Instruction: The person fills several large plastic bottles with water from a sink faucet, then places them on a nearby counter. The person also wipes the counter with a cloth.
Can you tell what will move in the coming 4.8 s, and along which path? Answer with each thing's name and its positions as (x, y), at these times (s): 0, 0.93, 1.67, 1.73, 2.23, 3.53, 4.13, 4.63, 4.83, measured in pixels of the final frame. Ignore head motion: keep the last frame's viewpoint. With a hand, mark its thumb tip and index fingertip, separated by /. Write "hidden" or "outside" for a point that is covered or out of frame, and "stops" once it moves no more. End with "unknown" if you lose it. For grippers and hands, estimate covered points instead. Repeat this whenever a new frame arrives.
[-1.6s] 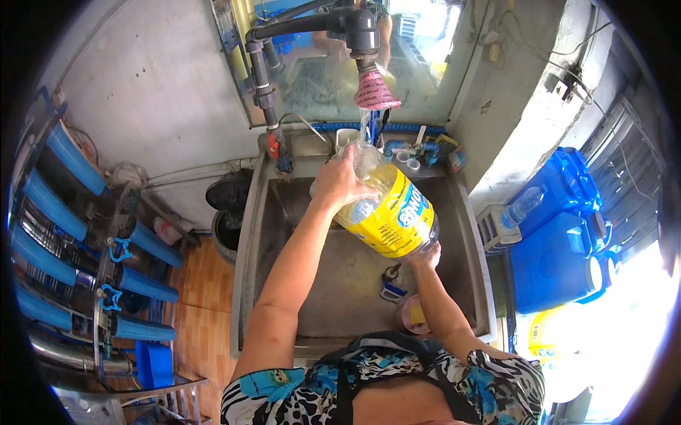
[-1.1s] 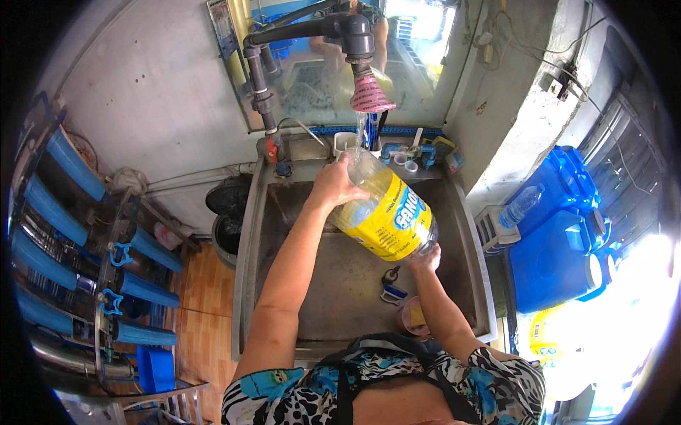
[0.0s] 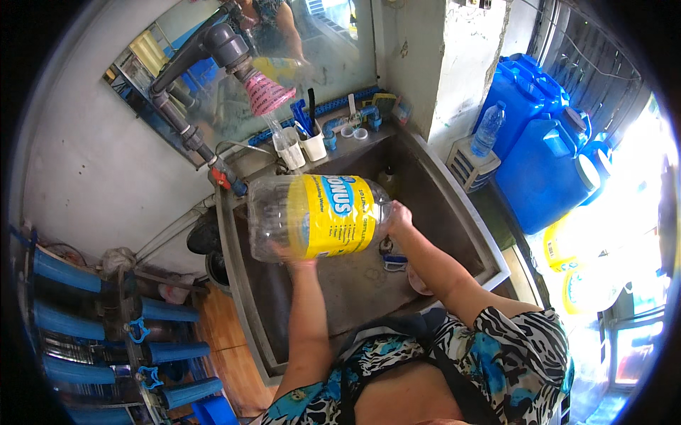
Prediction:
large clear bottle with yellow label: (321, 217) (321, 234) (307, 213) (305, 215) (315, 215) (333, 173) (304, 201) (378, 171) (387, 173)
left hand: (271, 236)/(292, 215) (278, 169)/(292, 173) (287, 261)/(297, 251) (291, 270)/(308, 251) (298, 265)/(319, 252) (257, 177)/(269, 158) (238, 211)/(253, 190) (218, 181)/(241, 177) (213, 179)/(233, 178)
right hand: (390, 200)/(387, 204) (291, 211)/(295, 194) (278, 155)/(292, 150) (272, 158)/(286, 155) (269, 158)/(281, 160) (392, 200)/(377, 192) (373, 202)/(363, 201) (396, 203)/(379, 198) (395, 205)/(377, 200)

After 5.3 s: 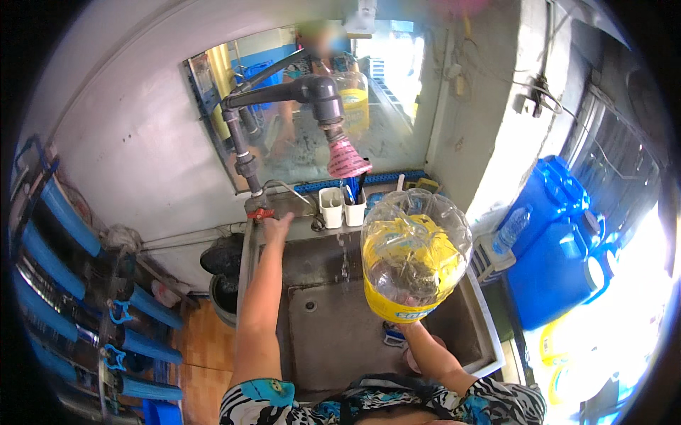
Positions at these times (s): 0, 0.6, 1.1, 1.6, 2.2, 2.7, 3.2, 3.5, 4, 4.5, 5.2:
large clear bottle with yellow label: (413, 257) (353, 266) (379, 263) (581, 366) (570, 387) (567, 383) (567, 383) (567, 383) (567, 383) hidden hidden
small white bottle cap: (397, 212) (397, 212) (397, 212) (397, 212) (397, 212) (397, 212) (397, 212) (397, 212) (384, 227) (365, 246) (345, 246)
left hand: (291, 212)/(277, 216) (301, 224)/(314, 202) (300, 244)/(329, 227) (353, 261)/(361, 261) (332, 261)/(331, 262) (324, 265)/(329, 266) (316, 260)/(319, 266) (316, 271)/(323, 271) (293, 265)/(288, 260) (266, 230)/(266, 218) (264, 214)/(259, 207)
right hand: (409, 285)/(392, 278) (396, 310)/(372, 314) (482, 277)/(471, 275) unknown

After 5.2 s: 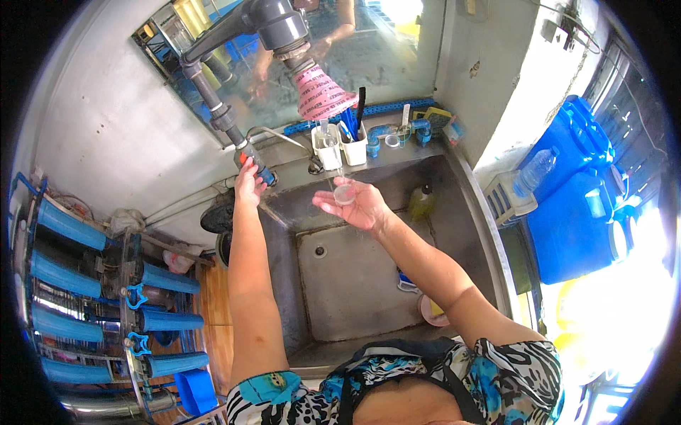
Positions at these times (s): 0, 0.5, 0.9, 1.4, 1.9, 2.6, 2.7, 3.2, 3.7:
small white bottle cap: (344, 194) (335, 170) (351, 190) (345, 208) (340, 208) hidden hidden hidden hidden
small white bottle cap: (393, 139) (393, 139) (393, 139) (390, 151) (351, 211) (350, 204) (349, 203) (349, 198) (325, 180)
left hand: (254, 165)/(249, 157) (280, 168)/(288, 170) (349, 184)/(353, 178) (347, 203)/(346, 196) (327, 198)/(345, 196) (331, 189)/(322, 179) (331, 192)/(320, 180) (326, 203)/(316, 192) (356, 190)/(356, 190)
right hand: (344, 183)/(334, 181) (333, 167)/(329, 168) (372, 161)/(379, 162) (391, 168)/(388, 155) (353, 219)/(346, 209) (332, 196)/(322, 184) (330, 197)/(318, 187) (343, 205)/(339, 196) (327, 180)/(317, 166)

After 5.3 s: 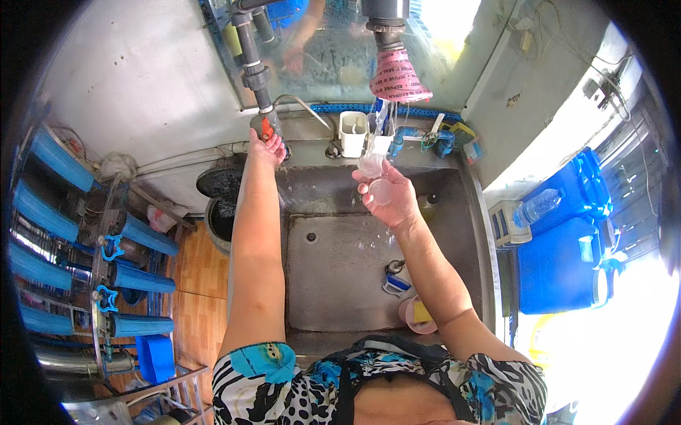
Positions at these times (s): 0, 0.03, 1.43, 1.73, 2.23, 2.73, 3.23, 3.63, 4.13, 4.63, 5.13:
large clear bottle with yellow label: hidden hidden hidden (539, 391) (539, 391) (548, 390) (550, 394) (553, 402) outside outside outside
small white bottle cap: (381, 192) (382, 193) hidden (357, 286) (385, 310) (507, 389) (511, 383) (516, 387) (523, 415) (584, 357) (594, 328)
small white bottle cap: (370, 166) (370, 166) hidden (390, 288) (467, 345) (584, 389) (577, 391) (571, 405) outside outside outside
left hand: (251, 129)/(274, 136) (253, 128)/(274, 135) (375, 305)/(381, 293) (364, 293)/(366, 276) (388, 322)/(391, 306) (503, 398)/(516, 373) (506, 394)/(511, 381) (510, 398)/(515, 387) (517, 420)/(527, 415) (580, 363)/(590, 352) (590, 333)/(598, 319)
right hand: (386, 163)/(364, 162) (385, 166)/(366, 165) (366, 312)/(378, 289) (377, 315)/(386, 289) (458, 356)/(462, 340) (576, 387)/(586, 377) (571, 390)/(578, 383) (564, 408)/(573, 397) outside outside outside

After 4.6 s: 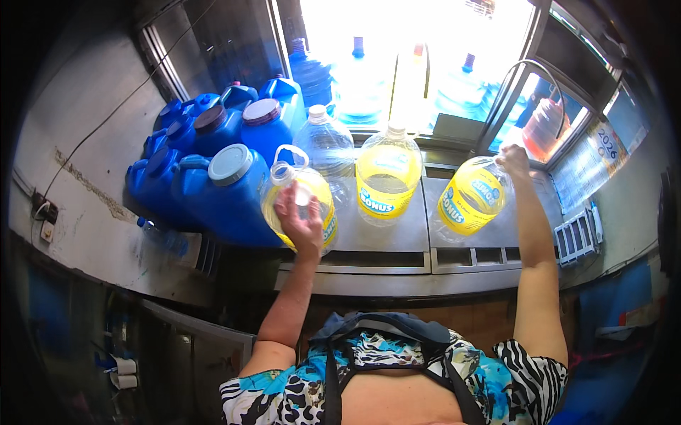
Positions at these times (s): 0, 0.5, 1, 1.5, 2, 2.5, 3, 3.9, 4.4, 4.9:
large clear bottle with yellow label: (299, 209) (299, 209) (307, 219) (308, 208) (307, 212) (309, 206) (307, 199) stops
small white bottle cap: (302, 198) (282, 168) (281, 170) hidden hidden hidden (289, 160) stops
small white bottle cap: (487, 166) (495, 163) (502, 160) stops
left hand: (320, 197)/(301, 182) (292, 169)/(275, 157) (305, 194)/(252, 167) (316, 219)/(270, 179) (313, 216)/(266, 180) (320, 207)/(273, 176) (328, 202)/(277, 177) (404, 185)/(376, 139) stops
right hand: (496, 158)/(502, 152) (498, 149)/(504, 146) (297, 179)/(288, 169) (293, 170)/(280, 167) (272, 169)/(279, 165) (288, 166)/(291, 162) (341, 122)/(341, 118) (398, 138)/(386, 127) (394, 140)/(382, 125) (382, 135)/(388, 122)

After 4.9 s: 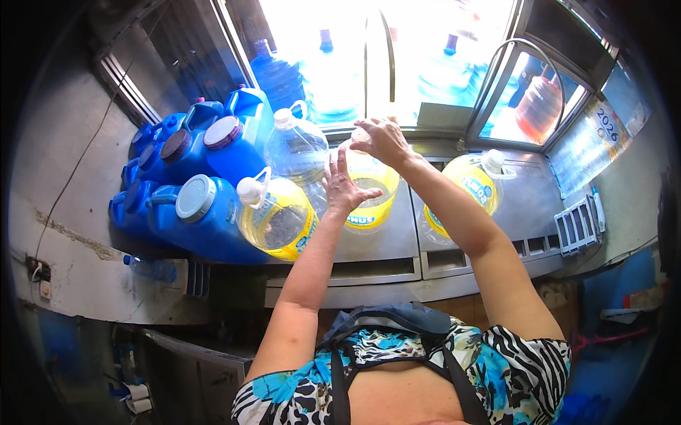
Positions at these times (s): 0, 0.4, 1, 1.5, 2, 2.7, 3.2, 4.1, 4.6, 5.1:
large clear bottle with yellow label: (464, 191) (464, 191) (464, 191) (464, 191) (464, 191) (408, 244) (375, 257) (383, 256) (386, 261) (382, 264)
small white bottle cap: (493, 160) (493, 160) (493, 160) (493, 160) (493, 160) (422, 222) hidden hidden hidden (381, 243)
left hand: (380, 194)/(342, 147) (381, 194)/(342, 148) (382, 187)/(339, 149) (380, 182)/(340, 146) (370, 182)/(338, 134) (409, 258)/(377, 197) (382, 264)/(371, 219) (395, 255)/(371, 225) (402, 256)/(388, 234) (395, 251)/(381, 224)
right hand: (351, 145)/(357, 128) (353, 149)/(356, 131) (351, 143)/(350, 135) (351, 135)/(357, 133) (444, 153)/(451, 144) (418, 214)/(413, 196) (365, 250)/(367, 227) (364, 234)/(373, 220) (364, 241)/(374, 230) (366, 168)/(366, 144)

